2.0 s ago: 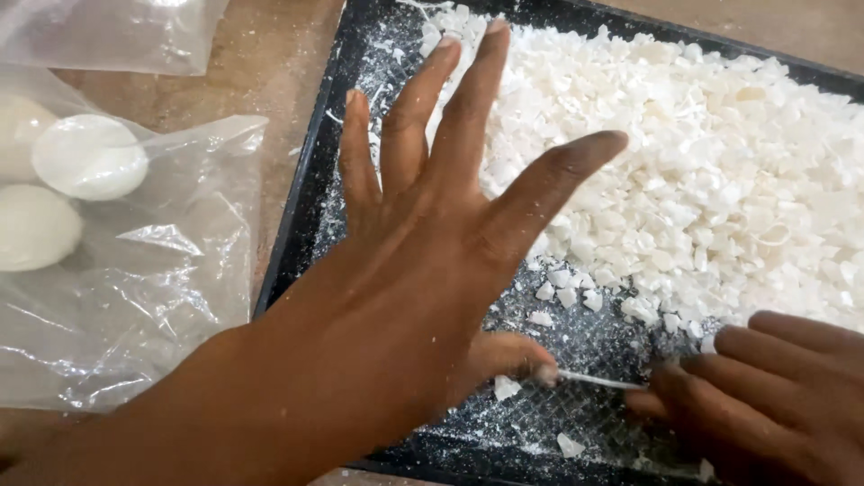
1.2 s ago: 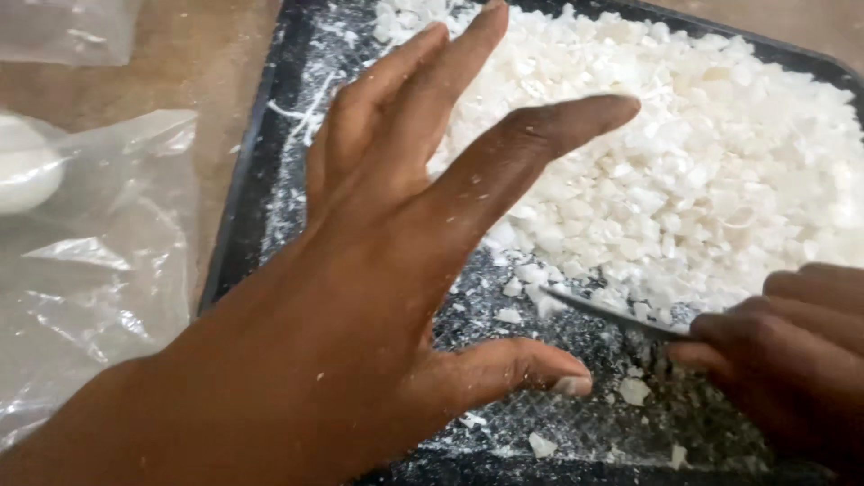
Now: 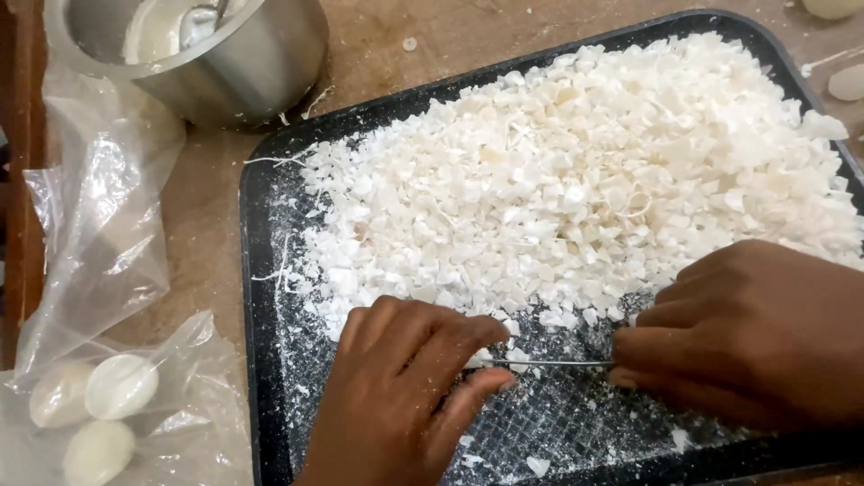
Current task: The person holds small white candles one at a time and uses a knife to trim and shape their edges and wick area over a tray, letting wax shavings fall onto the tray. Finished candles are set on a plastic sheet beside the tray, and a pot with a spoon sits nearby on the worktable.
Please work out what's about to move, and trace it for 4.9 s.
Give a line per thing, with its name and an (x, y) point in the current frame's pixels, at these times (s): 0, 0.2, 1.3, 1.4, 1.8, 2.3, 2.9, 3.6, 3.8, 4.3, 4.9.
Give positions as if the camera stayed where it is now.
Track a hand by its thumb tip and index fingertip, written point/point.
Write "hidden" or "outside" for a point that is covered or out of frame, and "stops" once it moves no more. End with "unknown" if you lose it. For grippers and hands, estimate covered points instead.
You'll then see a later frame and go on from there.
knife with blue and black handle: (587, 363) (580, 363) (591, 431) (590, 431) (588, 432) (715, 378) outside outside outside (521, 289) (619, 242)
small white half-egg candle: hidden hidden hidden hidden hidden outside outside outside outside (365, 273) (334, 294)
left hand: (507, 376)/(496, 336) (494, 375)/(492, 356) (494, 458)/(479, 442) (478, 477)/(470, 448) (399, 331)/(407, 316) (518, 386)/(528, 373) (747, 321)/(764, 295) outside outside (315, 212)/(382, 197) (281, 239)/(376, 245)
right hand: (638, 396)/(657, 383) (634, 398)/(639, 377) (630, 443)/(671, 419) (640, 477)/(679, 442) (627, 423)/(662, 407) (759, 397)/(806, 373) outside outside outside (644, 335)/(533, 272) (599, 287)/(487, 248)

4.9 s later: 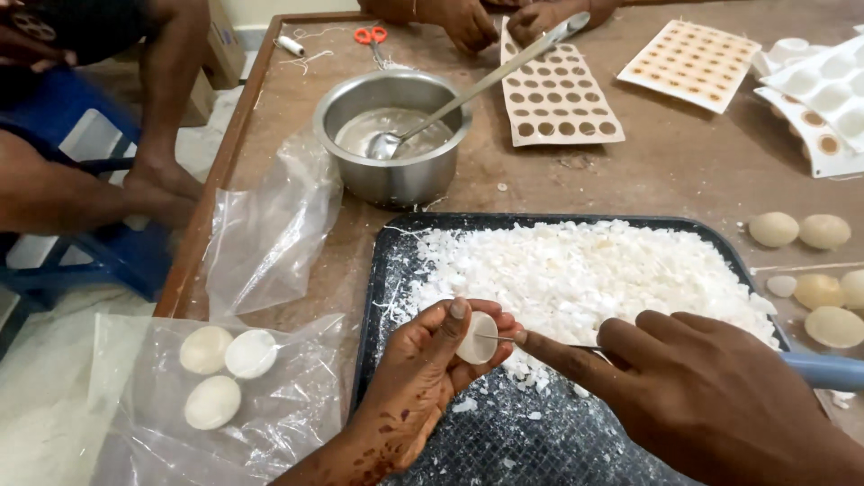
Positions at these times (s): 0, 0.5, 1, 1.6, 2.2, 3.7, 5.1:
knife with blue and black handle: (635, 356) (632, 383) (549, 378) (601, 383) (535, 411) (545, 445) (550, 423)
small white half-egg candle: (475, 337) (491, 339) (522, 337) (515, 385) (516, 373) (540, 389) (496, 405)
left hand: (456, 299)/(495, 318) (459, 287)/(506, 336) (493, 295)/(524, 309) (516, 334)/(523, 379) (498, 326)/(516, 376) (538, 349)/(532, 386) (487, 341)/(497, 400)
right hand: (618, 385)/(549, 341) (592, 412)/(557, 354) (553, 389)/(545, 402) (607, 429)/(576, 370) (562, 423)/(574, 444) (573, 483)/(604, 479) (570, 454)/(599, 466)

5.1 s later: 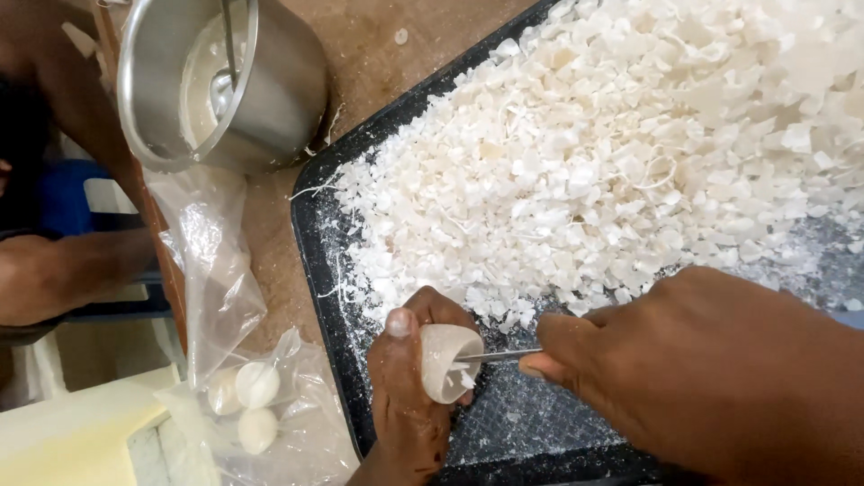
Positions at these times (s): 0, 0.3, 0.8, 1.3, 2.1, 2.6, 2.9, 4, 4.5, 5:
knife with blue and black handle: (529, 354) (505, 385) (539, 337) (533, 356) (519, 290) (610, 300) (501, 351) (574, 318) (576, 358) (521, 367)
small white half-egg candle: (450, 362) (432, 377) (449, 349) (445, 362) (427, 294) (444, 359) (436, 369) (425, 359) (451, 356) (442, 365)
left hand: (394, 303)/(465, 338) (366, 349)/(441, 334) (430, 317)/(457, 358) (414, 331)/(467, 354) (423, 314)/(442, 253) (411, 307)/(468, 361) (384, 325)/(449, 376) (362, 307)/(448, 341) (413, 312)/(460, 352) (410, 355)/(457, 342)
right hand: (554, 398)/(616, 384) (544, 387)/(625, 423) (577, 380)/(595, 329) (553, 415)/(600, 384) (595, 328)/(567, 273) (571, 407)/(533, 322) (543, 387)/(538, 358) (585, 402)/(544, 320) (582, 411)/(553, 345) (554, 393)/(577, 405)

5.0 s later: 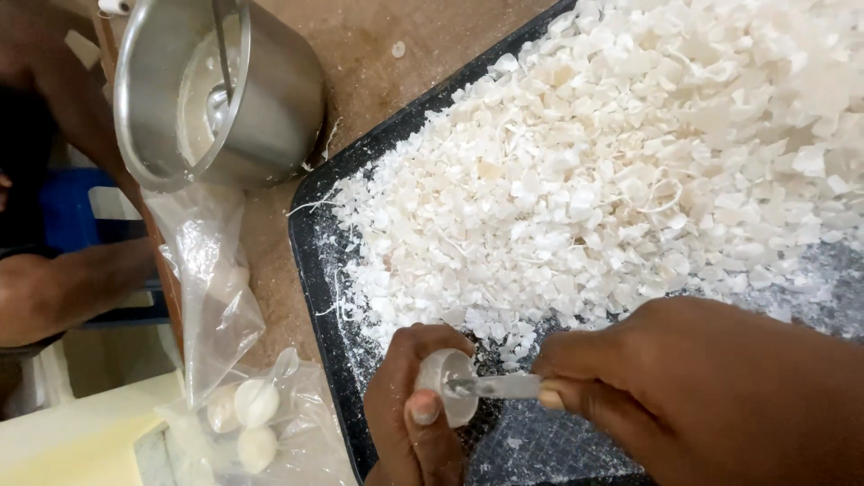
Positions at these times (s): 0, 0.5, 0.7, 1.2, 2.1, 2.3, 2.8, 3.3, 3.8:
knife with blue and black handle: (529, 386) (523, 348) (534, 354) (542, 371) (517, 356) (540, 332) (553, 309) (558, 349) (558, 384)
small white half-egg candle: (447, 386) (434, 364) (449, 371) (457, 383) (441, 339) (435, 333) (439, 322) (467, 353) (486, 385)
left hand: (413, 379)/(462, 358) (384, 369)/(452, 315) (395, 330)/(465, 375) (441, 383)/(475, 364) (477, 366)/(410, 313) (463, 370)/(414, 298) (461, 356)/(420, 283) (500, 396)/(473, 295) (513, 415)/(496, 346)
right hand: (563, 416)/(587, 426) (580, 395)/(553, 344) (585, 426)/(571, 343) (583, 441)/(591, 370) (547, 359)/(608, 411) (575, 369)/(604, 360) (605, 371)/(614, 311) (607, 407)/(644, 353) (587, 409)/(651, 437)

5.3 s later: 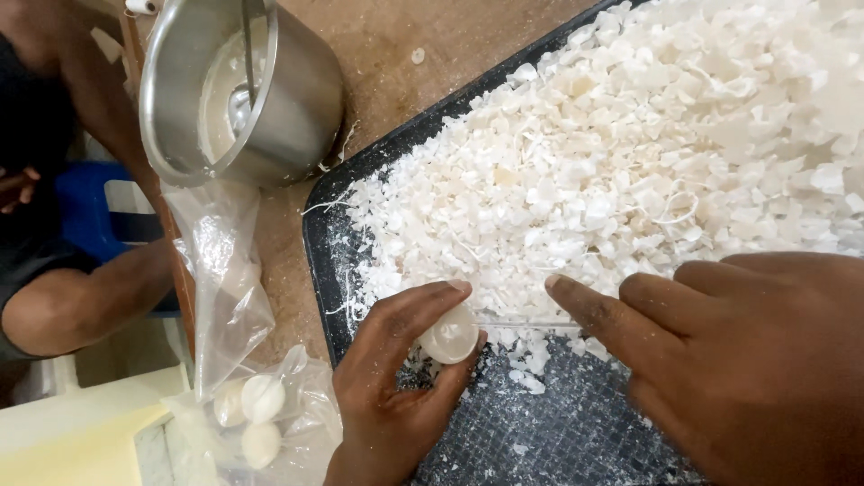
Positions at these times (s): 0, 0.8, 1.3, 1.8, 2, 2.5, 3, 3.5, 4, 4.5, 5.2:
knife with blue and black handle: (574, 327) (582, 334) (563, 324) (569, 333) (562, 345) (576, 391) (553, 387) (555, 392) (531, 331) (499, 373) (533, 404)
small white half-egg candle: (448, 333) (408, 339) (378, 329) (368, 348) (369, 344) (393, 356) (379, 360) (381, 351) (371, 339) (348, 357) (353, 372)
left hand: (478, 342)/(456, 287) (433, 340)/(419, 296) (407, 327)/(391, 289) (416, 325)/(388, 306) (421, 323)/(390, 310) (413, 343)/(402, 329) (403, 350)/(378, 336) (409, 325)/(377, 323) (390, 332)/(368, 309) (392, 318)/(345, 285) (383, 317)/(327, 320)
right hand: (631, 398)/(573, 306) (614, 422)/(562, 298) (648, 352)/(564, 313) (650, 420)/(612, 386) (652, 418)/(613, 374) (646, 448)/(614, 423) (620, 417)/(600, 365) (603, 391)/(596, 379) (612, 436)/(558, 327) (612, 452)/(562, 419) (607, 392)/(596, 385)

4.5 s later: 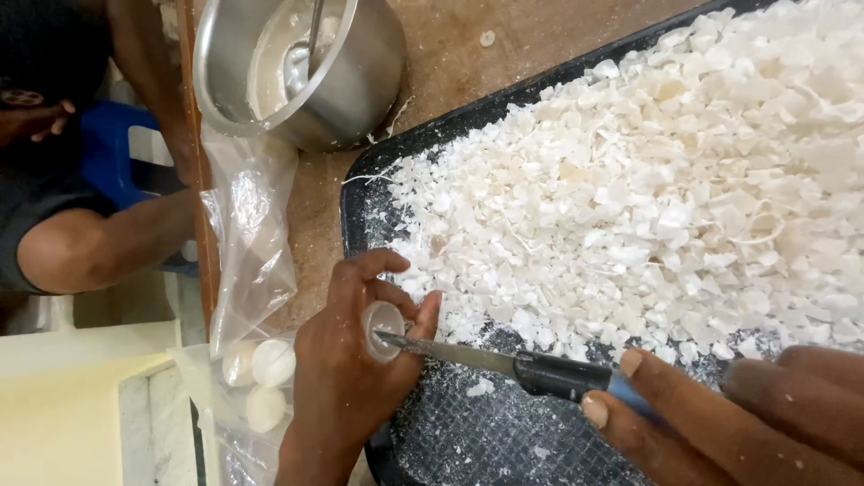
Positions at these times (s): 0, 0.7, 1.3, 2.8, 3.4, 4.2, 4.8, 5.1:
knife with blue and black handle: (537, 373) (556, 410) (557, 377) (596, 400) (582, 364) (604, 380) (600, 355) (615, 388)
small white half-egg candle: (383, 331) (387, 348) (393, 343) (409, 365) (398, 360) (418, 350) (429, 307) (431, 352)
left hand: (430, 300)/(393, 258) (421, 297)/(371, 290) (436, 300)/(389, 280) (443, 360)/(431, 348) (438, 331)/(412, 337) (465, 325)/(439, 327) (454, 289)/(429, 277) (467, 354)/(447, 317)
right hand: (648, 471)/(603, 429) (640, 410)/(622, 401) (672, 435)/(644, 405) (678, 432)/(638, 359) (637, 389)/(637, 352) (652, 445)/(621, 352) (683, 413)/(656, 372) outside/(645, 368)

